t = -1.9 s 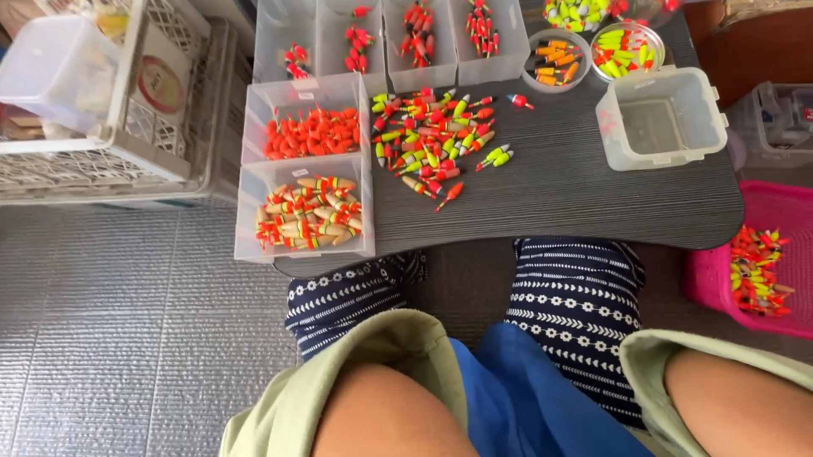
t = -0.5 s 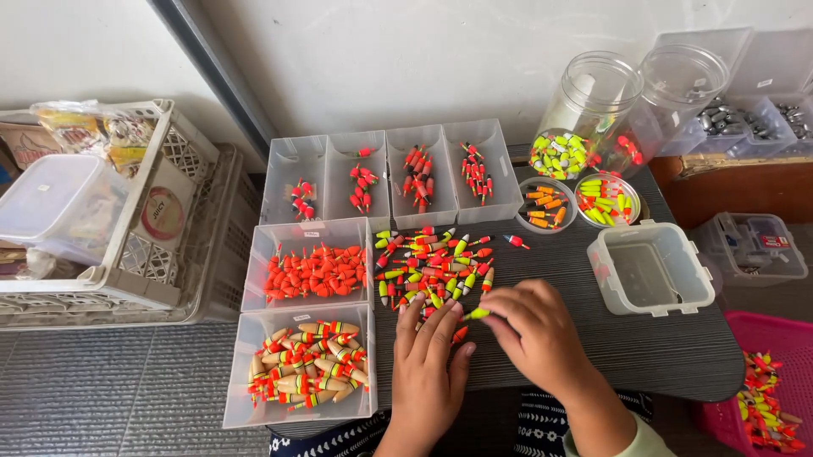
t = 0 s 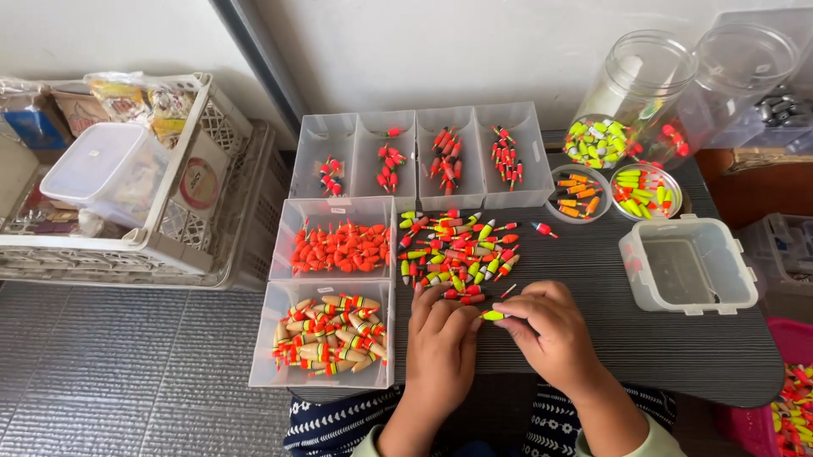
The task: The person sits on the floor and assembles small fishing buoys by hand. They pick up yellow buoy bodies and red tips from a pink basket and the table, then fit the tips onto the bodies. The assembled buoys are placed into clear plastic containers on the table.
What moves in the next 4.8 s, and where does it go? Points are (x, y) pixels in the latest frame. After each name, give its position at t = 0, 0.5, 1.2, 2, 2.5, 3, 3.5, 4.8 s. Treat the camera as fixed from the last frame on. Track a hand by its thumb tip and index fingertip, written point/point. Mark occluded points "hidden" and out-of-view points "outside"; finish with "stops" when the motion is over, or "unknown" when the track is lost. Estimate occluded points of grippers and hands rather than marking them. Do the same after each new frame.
yellow buoy with white cap: (493, 315) (493, 319) (491, 315) (492, 316) (490, 321) (493, 309) (548, 280) (548, 280)
red buoy with dark and white cap: (544, 228) (544, 228) (544, 228) (544, 228) (544, 228) (544, 228) (544, 228) (504, 323)
left hand: (474, 320)/(478, 315) (473, 324)/(478, 322) (473, 321)/(475, 326) (473, 321)/(473, 331) (476, 322)/(479, 333) (480, 326)/(479, 319) (451, 315)/(461, 306) (496, 328)/(495, 315)
right hand: (498, 318)/(495, 304) (494, 322)/(496, 316) (496, 323)/(497, 312) (497, 324)/(498, 313) (497, 324)/(499, 320) (503, 309)/(517, 316) (649, 51)/(688, 33) (513, 316)/(497, 301)

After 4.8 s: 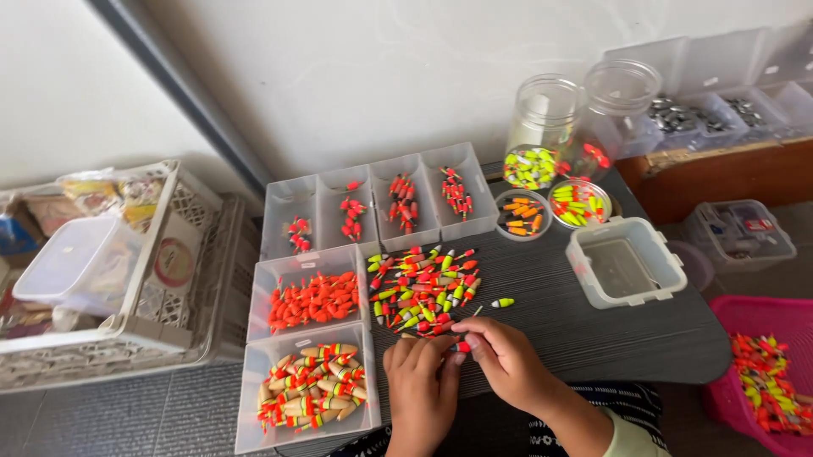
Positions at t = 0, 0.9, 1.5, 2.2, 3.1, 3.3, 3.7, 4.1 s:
red buoy with dark and white cap: (462, 347) (462, 347) (469, 345) (461, 343) (282, 230) hidden hidden hidden
slim orange-red buoy: (450, 343) (450, 343) (450, 343) (450, 343) (450, 343) (450, 343) (462, 341) (473, 339)
left hand: (455, 353)/(454, 341) (454, 349)/(452, 350) (463, 353)/(458, 345) (464, 356)/(456, 347) (291, 241)/(270, 230) (323, 255)/(290, 243) (455, 342)/(438, 324) (470, 351)/(461, 350)
right hand: (469, 339)/(454, 327) (472, 342)/(459, 327) (475, 337)/(462, 321) (472, 322)/(455, 323) (446, 300)/(439, 286) (435, 293)/(435, 283) (459, 324)/(459, 317) (485, 342)/(486, 338)

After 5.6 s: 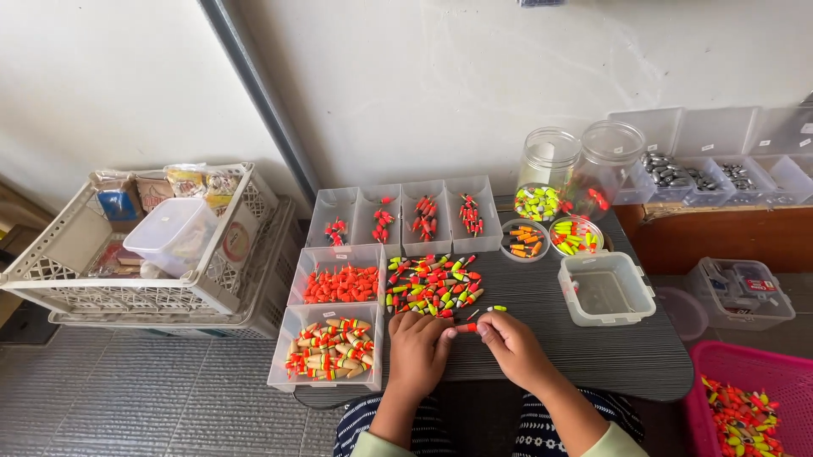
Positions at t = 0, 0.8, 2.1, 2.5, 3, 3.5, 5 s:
slim orange-red buoy: (467, 328) (468, 326) (447, 334) stops
small red buoy: hidden hidden hidden hidden (431, 309) (432, 305) (392, 235)
left hand: (454, 330)/(454, 329) (454, 331)/(450, 326) (424, 316)/(422, 300) (414, 313)/(411, 297) (427, 315)/(425, 312) (430, 314)/(426, 309) (423, 310)/(420, 312)
right hand: (480, 327)/(479, 336) (481, 326)/(478, 332) (437, 283)/(431, 272) (433, 297)/(432, 298) (435, 301)/(444, 310) (436, 298)/(451, 309) (405, 235)/(404, 248)

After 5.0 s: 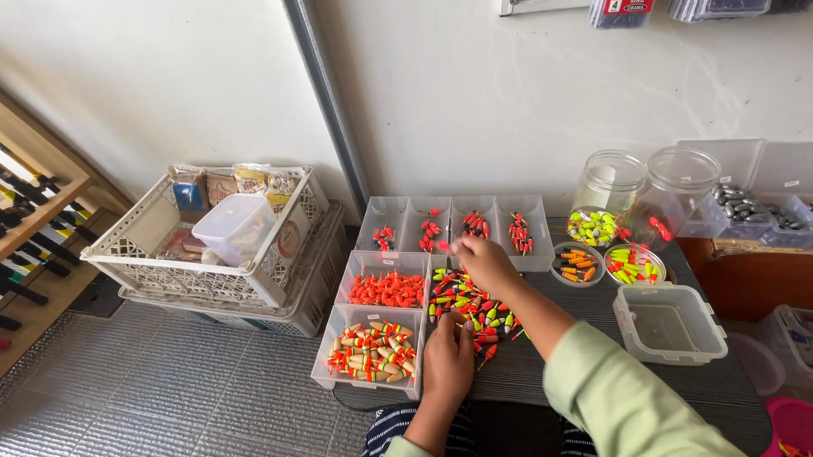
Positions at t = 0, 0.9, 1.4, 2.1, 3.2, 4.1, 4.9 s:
striped wooden buoy: hidden hidden (463, 308) (471, 315) (478, 324) (450, 339) hidden
left hand: (469, 323)/(465, 326) (468, 326)/(466, 328) (462, 319)/(457, 315) (463, 319)/(461, 338) (470, 321)/(475, 335) (440, 353)/(439, 362) (496, 332)/(491, 322)
right hand: (456, 247)/(454, 260) (467, 287)/(469, 277) (475, 303)/(470, 302) (479, 320)/(474, 312) (483, 314)/(484, 319) (505, 295)/(504, 294) (494, 311)/(498, 301)

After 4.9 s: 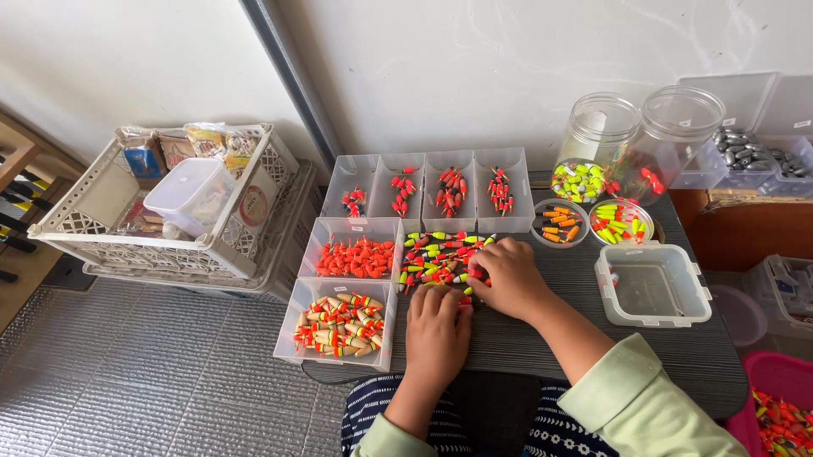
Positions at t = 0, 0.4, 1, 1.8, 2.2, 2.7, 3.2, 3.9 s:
small red buoy: (475, 272) (458, 288) (446, 297) (442, 298) (442, 299) hidden hidden hidden
left hand: (467, 306)/(461, 296) (447, 298)/(442, 281) (436, 299)/(440, 304) (430, 299)/(436, 309) (440, 297)/(441, 306) (383, 200)/(371, 212) (450, 264)/(445, 248) (440, 288)/(444, 294)
right hand: (469, 280)/(474, 269) (453, 296)/(460, 285) (445, 293)/(447, 292) (442, 297)/(444, 296) (450, 291)/(459, 299) (476, 266)/(481, 263) (473, 269)/(476, 265) (455, 279)/(461, 283)

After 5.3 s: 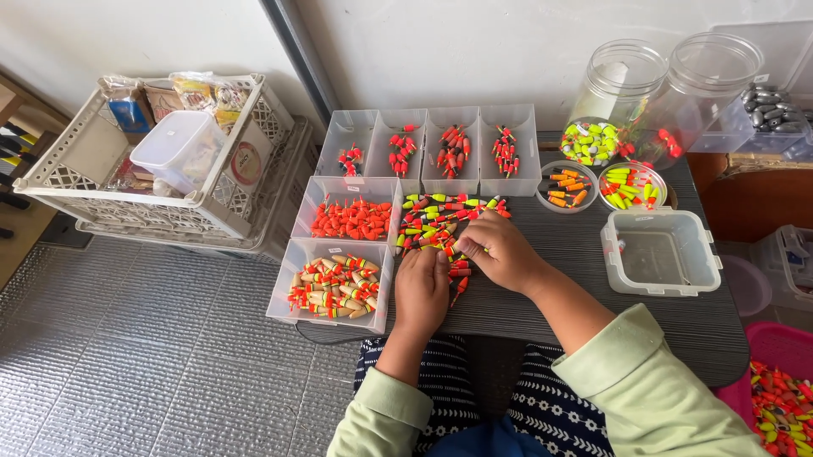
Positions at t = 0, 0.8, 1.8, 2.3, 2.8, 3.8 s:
left hand: (440, 250)/(443, 271) (429, 277)/(433, 296) (401, 276)/(404, 252) (402, 268)/(392, 238) (401, 185)/(395, 175) (444, 255)/(445, 254)
right hand: (458, 240)/(462, 253) (464, 248)/(473, 265) (461, 244)/(459, 229) (462, 243)/(461, 228) (464, 236)/(465, 224) (463, 248)/(461, 241)

